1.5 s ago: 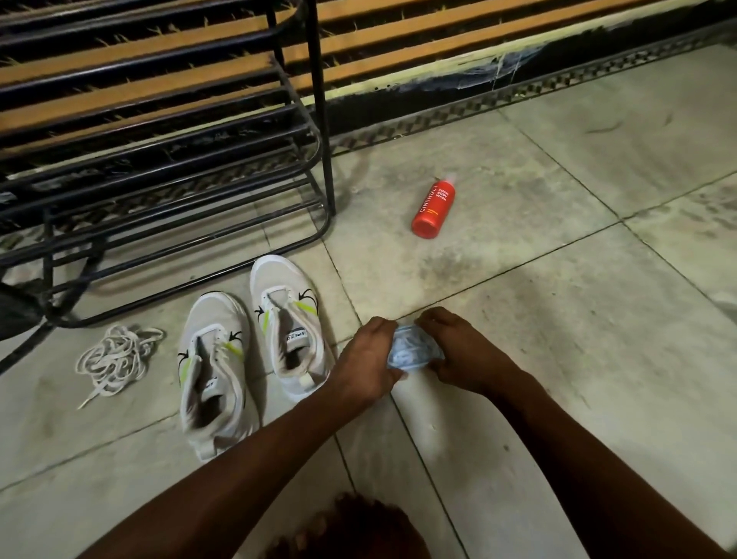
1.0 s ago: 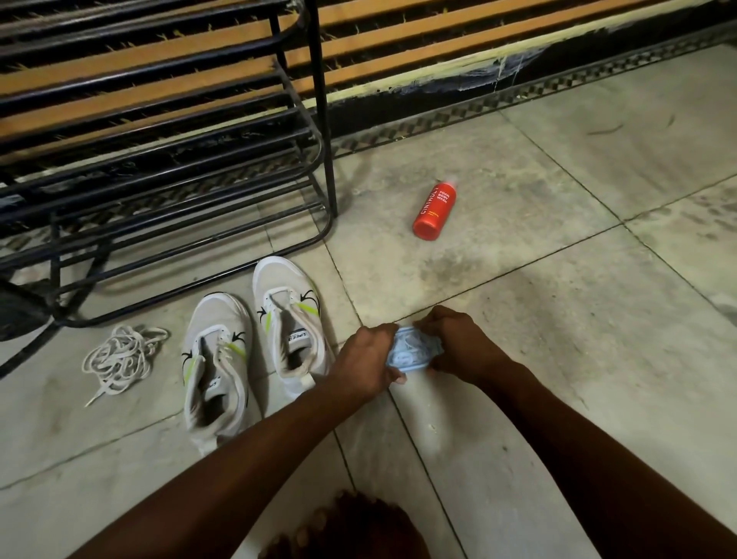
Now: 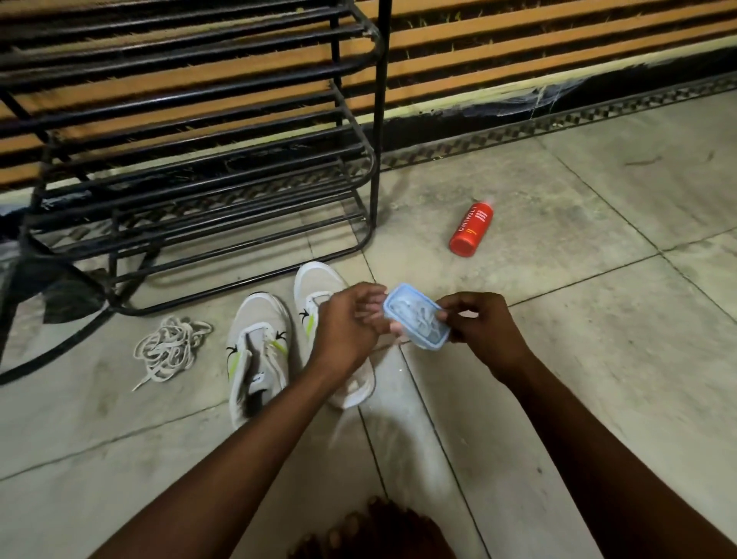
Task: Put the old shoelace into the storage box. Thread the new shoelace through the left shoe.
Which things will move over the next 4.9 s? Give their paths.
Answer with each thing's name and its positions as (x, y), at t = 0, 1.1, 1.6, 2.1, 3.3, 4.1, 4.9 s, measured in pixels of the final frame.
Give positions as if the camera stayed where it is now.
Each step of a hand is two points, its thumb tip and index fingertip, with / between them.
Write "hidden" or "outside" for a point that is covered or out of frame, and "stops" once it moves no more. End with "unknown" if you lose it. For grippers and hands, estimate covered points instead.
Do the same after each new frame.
small blue lidded box: (416, 317) (310, 132) stops
white shoelace: (170, 348) (170, 348) (170, 348) (170, 348) (170, 348) (129, 356) (102, 380)
left hand: (401, 334)/(390, 298) (310, 178)/(297, 128) (310, 169)/(293, 125) (299, 162)/(289, 142) (153, 385)/(150, 379) (97, 279)/(96, 283) outside
right hand: (440, 315)/(438, 314) (335, 139)/(330, 132) (332, 151)/(324, 130) (340, 164)/(339, 138) (220, 325)/(206, 323) (173, 338)/(155, 296) (136, 366)/(136, 369)

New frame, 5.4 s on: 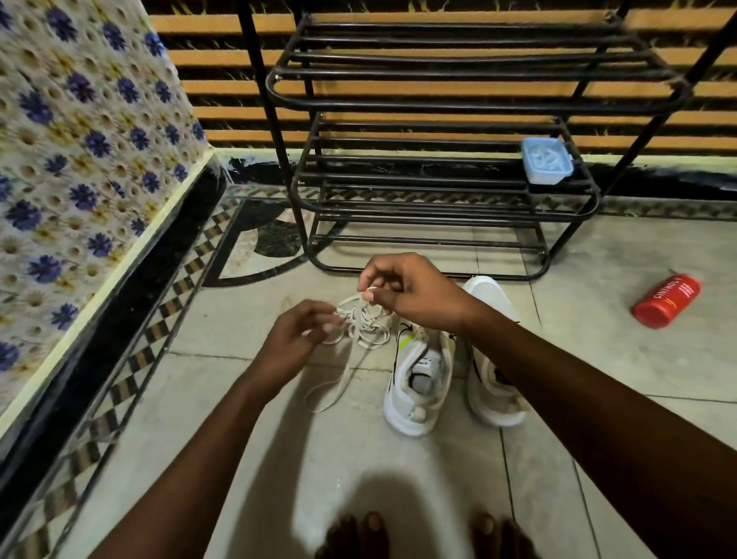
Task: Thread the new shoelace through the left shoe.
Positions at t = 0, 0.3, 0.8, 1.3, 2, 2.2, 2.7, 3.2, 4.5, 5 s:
white shoelace: (362, 324) (359, 323) (361, 323) (359, 339) (354, 348) (356, 356) (347, 359) (352, 354) (362, 350) (364, 349)
left hand: (327, 332)/(335, 318) (342, 335)/(345, 346) (351, 318)/(359, 324) (357, 321)/(367, 316) (349, 321)/(356, 337) (327, 384)/(327, 398) (369, 324)/(375, 298) (348, 300)/(347, 304) (327, 282)/(318, 290) (342, 303)/(340, 289)
right hand: (366, 293)/(362, 290) (384, 267)/(383, 266) (372, 279)/(369, 277) (371, 286)/(369, 286) (388, 277)/(381, 278) (384, 286)/(376, 288) (378, 278)/(365, 271) (393, 247)/(385, 246) (426, 251)/(427, 269) (421, 261)/(421, 279)

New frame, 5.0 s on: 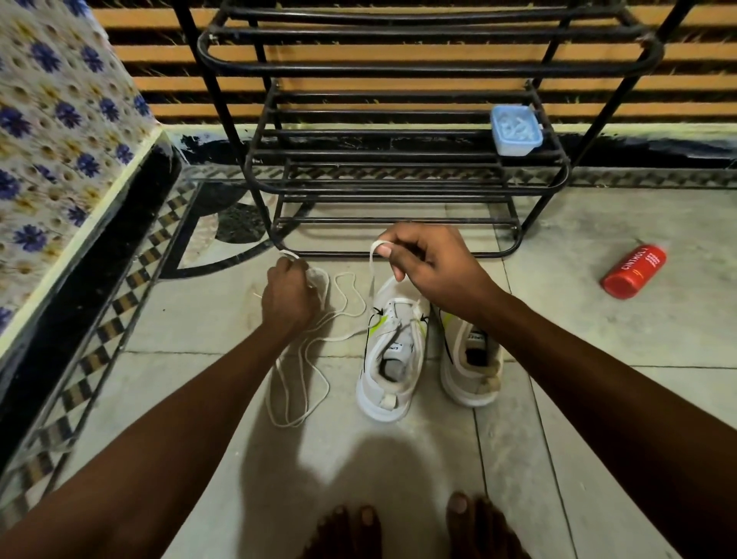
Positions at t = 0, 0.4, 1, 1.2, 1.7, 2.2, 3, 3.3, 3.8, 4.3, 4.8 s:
white shoelace: (327, 340) (310, 376) (310, 369) (309, 356) (308, 387) (312, 388) (304, 347) (303, 345) (306, 343) (309, 345) (311, 346)
white shoelace: (316, 280) (289, 281) stops
left hand: (309, 289)/(306, 275) (338, 323)/(343, 314) (355, 262)/(378, 276) (339, 266)/(346, 284) (375, 295)/(372, 286) (384, 313)/(374, 283) (391, 306)/(385, 308) (384, 317)/(386, 313) (386, 310)/(395, 311) (389, 313)/(399, 315) (383, 321)/(401, 319)
right hand: (382, 243)/(383, 262) (386, 256)/(383, 270) (382, 253)/(378, 261) (393, 254)/(388, 259) (393, 268)/(382, 269) (399, 277)/(393, 274) (401, 336)/(413, 325) (406, 328)/(420, 331) (414, 319)/(410, 300) (420, 318)/(413, 302) (415, 322)/(415, 309)

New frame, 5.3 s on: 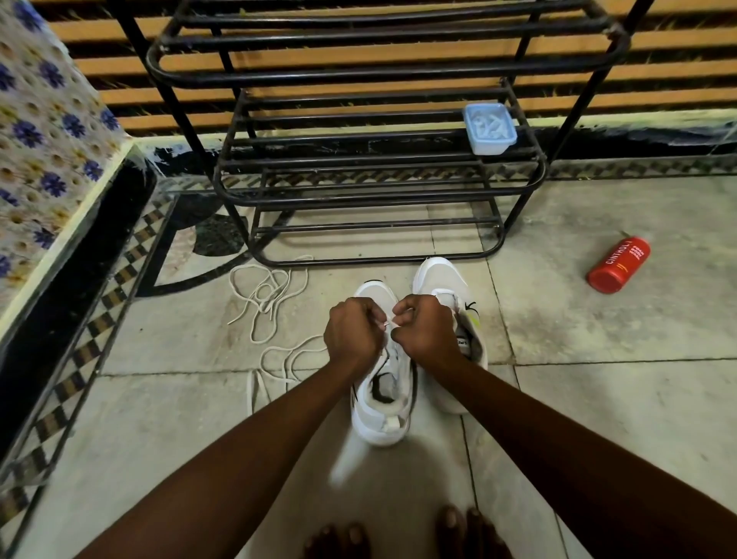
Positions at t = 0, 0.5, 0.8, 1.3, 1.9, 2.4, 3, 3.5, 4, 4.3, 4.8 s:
white shoelace: (288, 361) (290, 361) (291, 360) (290, 360) (291, 361) (291, 362) (289, 359) (290, 358) (287, 359) (404, 301) (409, 296)
right hand: (398, 334)/(395, 317) (398, 335)/(397, 320) (397, 336)/(396, 320) (392, 334)/(395, 320) (392, 339)/(396, 320) (392, 339)/(398, 319) (390, 335)/(399, 320) (398, 318)/(393, 307) (407, 305)/(397, 304) (426, 282)/(421, 272) (438, 257)/(441, 263)

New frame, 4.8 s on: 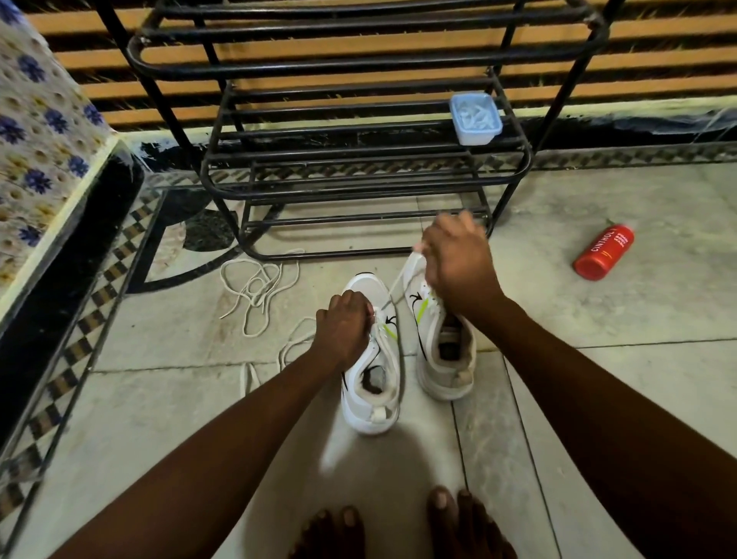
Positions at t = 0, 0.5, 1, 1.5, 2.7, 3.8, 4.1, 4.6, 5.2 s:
white shoelace: (398, 286) (406, 301) (453, 279) (393, 310) (368, 293) (360, 282) (358, 268) (360, 287) (476, 303)
left hand: (366, 316)/(367, 311) (361, 321)/(366, 311) (360, 320)/(366, 312) (360, 320)/(364, 310) (359, 285)/(350, 273) (341, 276)/(344, 273) (311, 289)/(314, 291) (345, 287)/(349, 287) (369, 346)/(350, 334)
right hand: (426, 247)/(429, 252) (437, 296)/(442, 287) (532, 238)/(527, 246) (414, 307)/(397, 305) (388, 311)/(372, 284) (356, 293)/(350, 248) (401, 255)/(393, 258) (358, 298)/(356, 285) (365, 288)/(365, 299)

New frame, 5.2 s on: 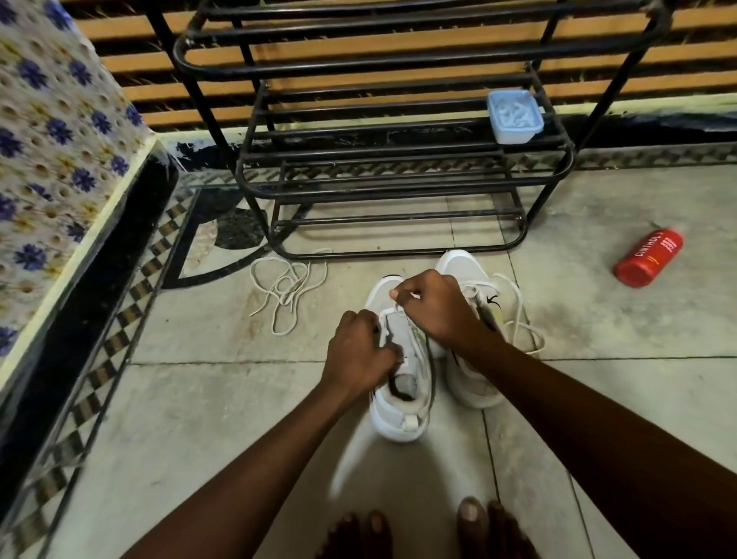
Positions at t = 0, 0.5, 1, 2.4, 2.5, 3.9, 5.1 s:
white shoelace: (512, 309) (513, 307) (510, 302) (510, 305) (511, 304) (444, 293) (445, 293)
left hand: (399, 350)/(380, 336) (380, 341)/(380, 324) (377, 353)/(387, 329) (382, 349)/(386, 325) (388, 349)/(387, 330) (365, 302)/(369, 301) (369, 309)/(367, 296)
right hand: (396, 290)/(395, 301) (397, 321)/(393, 320) (399, 325)/(388, 327) (395, 323)/(390, 320) (397, 324)/(390, 315) (399, 345)/(404, 331) (395, 337)/(406, 333)

